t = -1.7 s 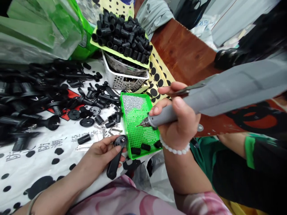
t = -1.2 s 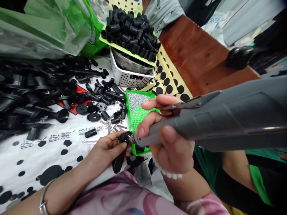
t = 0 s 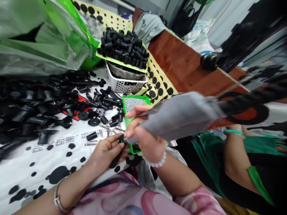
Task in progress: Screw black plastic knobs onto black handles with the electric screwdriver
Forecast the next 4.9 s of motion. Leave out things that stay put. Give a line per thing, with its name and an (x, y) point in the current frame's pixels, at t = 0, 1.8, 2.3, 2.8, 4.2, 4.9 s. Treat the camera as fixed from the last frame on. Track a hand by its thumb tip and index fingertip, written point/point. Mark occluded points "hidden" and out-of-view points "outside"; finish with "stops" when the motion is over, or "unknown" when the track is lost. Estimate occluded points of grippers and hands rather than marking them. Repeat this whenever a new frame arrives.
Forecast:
grey electric screwdriver: (173, 118) (181, 86) stops
black handle with knob attached: (117, 155) outside hidden hidden hidden hidden
black plastic knob: hidden (46, 107) (104, 130) (111, 135) (121, 150) (126, 148)
left hand: (130, 142)/(127, 137) (51, 110)/(45, 101) (99, 127)/(104, 118) (106, 127)/(114, 133) (119, 139)/(118, 156) (117, 105)/(117, 102)

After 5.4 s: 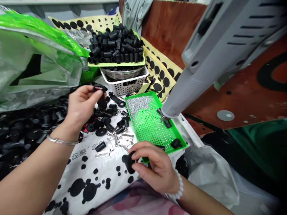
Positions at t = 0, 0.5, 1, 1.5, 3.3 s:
grey electric screwdriver: (215, 54) (215, 54) (215, 54) (215, 54) (145, 36)
black plastic knob: (130, 162) (135, 143) (135, 144) (128, 147) (125, 136)
black plastic handle: (100, 97) (114, 151) (119, 157) (120, 157) (117, 150)
left hand: (103, 93)/(101, 93) (122, 138)/(122, 134) (129, 151)/(126, 135) (125, 154)/(127, 136) (122, 141)/(124, 134)
right hand: (135, 167)/(133, 160) (145, 146)/(144, 143) (143, 145)/(141, 141) (133, 150)/(129, 144) (136, 91)/(188, 36)

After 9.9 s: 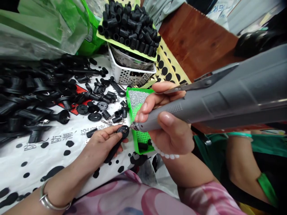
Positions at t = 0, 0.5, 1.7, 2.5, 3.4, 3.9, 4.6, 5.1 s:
grey electric screwdriver: (215, 96) (207, 96) (184, 91) (167, 94) (186, 94) (202, 94) hidden (203, 97)
right hand: (160, 114)/(158, 88) (151, 115)/(149, 93) (157, 98)/(158, 90) (149, 97)/(153, 89) unknown

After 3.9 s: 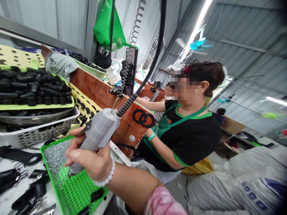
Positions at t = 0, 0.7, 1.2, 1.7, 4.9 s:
grey electric screwdriver: (95, 137) (70, 158) (34, 182) (34, 188) hidden
right hand: (60, 165)/(71, 136) (51, 176)/(46, 157) outside outside/(4, 194) unknown

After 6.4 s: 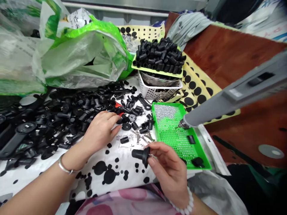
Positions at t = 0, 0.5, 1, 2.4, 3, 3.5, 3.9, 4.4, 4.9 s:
black plastic knob: (142, 155) (152, 155) (153, 157) (144, 143) (141, 146) (142, 146) (145, 139) (146, 139) (144, 141)
black plastic handle: hidden hidden (120, 114) (131, 148) (135, 159) (137, 160) (139, 156) (140, 151) (138, 154)
left hand: (120, 124)/(121, 119) (121, 108)/(121, 106) (127, 110)/(129, 111) (133, 125)/(141, 128) (140, 153)/(142, 132) (143, 152)/(145, 134) (144, 150)/(143, 129) (146, 152)/(145, 126) (144, 152)/(143, 128)
right hand: (151, 158)/(152, 147) (161, 159)/(162, 156) (161, 160)/(163, 155) (153, 147)/(154, 143) (146, 150)/(145, 147) (146, 149)/(143, 147) (150, 143)/(149, 141) (151, 141)/(151, 139) (149, 144)/(148, 142)

